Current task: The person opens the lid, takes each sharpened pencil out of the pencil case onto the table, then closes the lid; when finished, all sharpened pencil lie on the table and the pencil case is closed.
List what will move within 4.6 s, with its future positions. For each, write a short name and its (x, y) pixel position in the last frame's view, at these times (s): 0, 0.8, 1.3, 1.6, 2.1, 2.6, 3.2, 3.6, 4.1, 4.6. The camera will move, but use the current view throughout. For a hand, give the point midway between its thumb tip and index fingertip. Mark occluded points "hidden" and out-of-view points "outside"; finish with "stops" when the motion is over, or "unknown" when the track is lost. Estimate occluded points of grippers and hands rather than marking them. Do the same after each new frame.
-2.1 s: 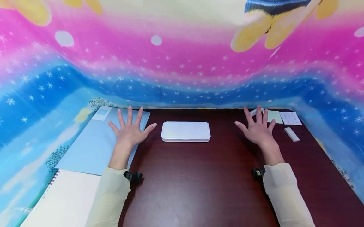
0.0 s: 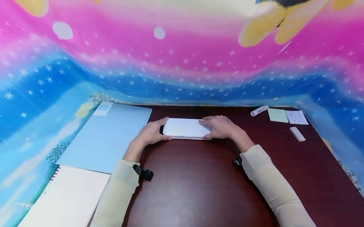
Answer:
right hand: (197, 130) (198, 130) (198, 121) (200, 110) (201, 102) (202, 98) (210, 105) (201, 121) (197, 126) (197, 126)

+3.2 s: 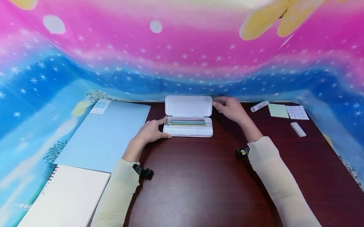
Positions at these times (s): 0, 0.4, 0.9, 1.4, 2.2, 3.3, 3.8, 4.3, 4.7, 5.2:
teal striped pencil: hidden hidden hidden (187, 122) (211, 117) (236, 119) (240, 119) (239, 123) stops
right hand: (209, 102) (200, 118) (196, 123) (197, 124) (220, 117) (246, 119) (249, 119) (247, 121) stops

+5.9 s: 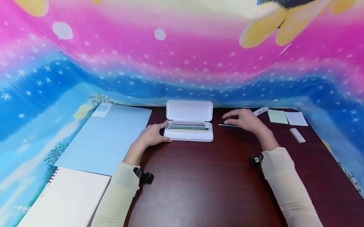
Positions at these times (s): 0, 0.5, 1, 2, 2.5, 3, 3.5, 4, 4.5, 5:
yellow pencil: (189, 129) (189, 129) (188, 129) (200, 122) (223, 122) (236, 126) (238, 128) stops
right hand: (220, 120) (199, 127) (194, 131) (209, 122) (230, 122) (243, 126) (245, 128) (246, 128) (235, 124) (207, 126)

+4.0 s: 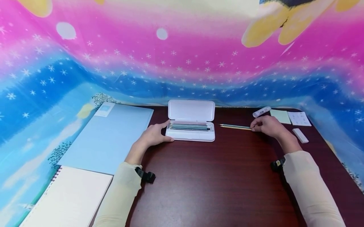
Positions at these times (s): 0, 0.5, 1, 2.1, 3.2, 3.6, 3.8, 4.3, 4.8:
dark blue pencil: hidden hidden hidden (189, 128) (233, 122) (243, 126) (245, 129) (244, 131) (241, 129)
right hand: (248, 128) (237, 123) (209, 125) (196, 131) (239, 124) (251, 128) (253, 130) (252, 130) (247, 127)

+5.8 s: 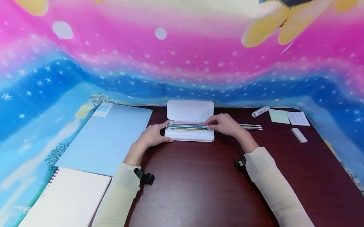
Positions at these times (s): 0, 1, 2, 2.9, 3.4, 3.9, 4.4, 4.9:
blue pencil with black end: (189, 129) (189, 129) (220, 123) (240, 128) (244, 130) stops
right hand: (204, 127) (199, 131) (230, 124) (251, 128) (254, 131) (252, 130) (251, 130) (237, 125)

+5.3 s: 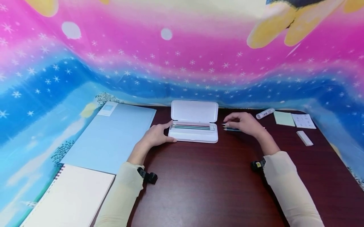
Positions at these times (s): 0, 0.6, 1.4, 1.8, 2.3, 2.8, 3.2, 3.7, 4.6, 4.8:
light green striped pencil: hidden hidden (192, 128) (194, 124) (210, 122) (227, 123) (236, 126) (245, 131) stops
right hand: (222, 122) (202, 127) (200, 132) (203, 126) (220, 123) (237, 125) (246, 128) (253, 132) stops

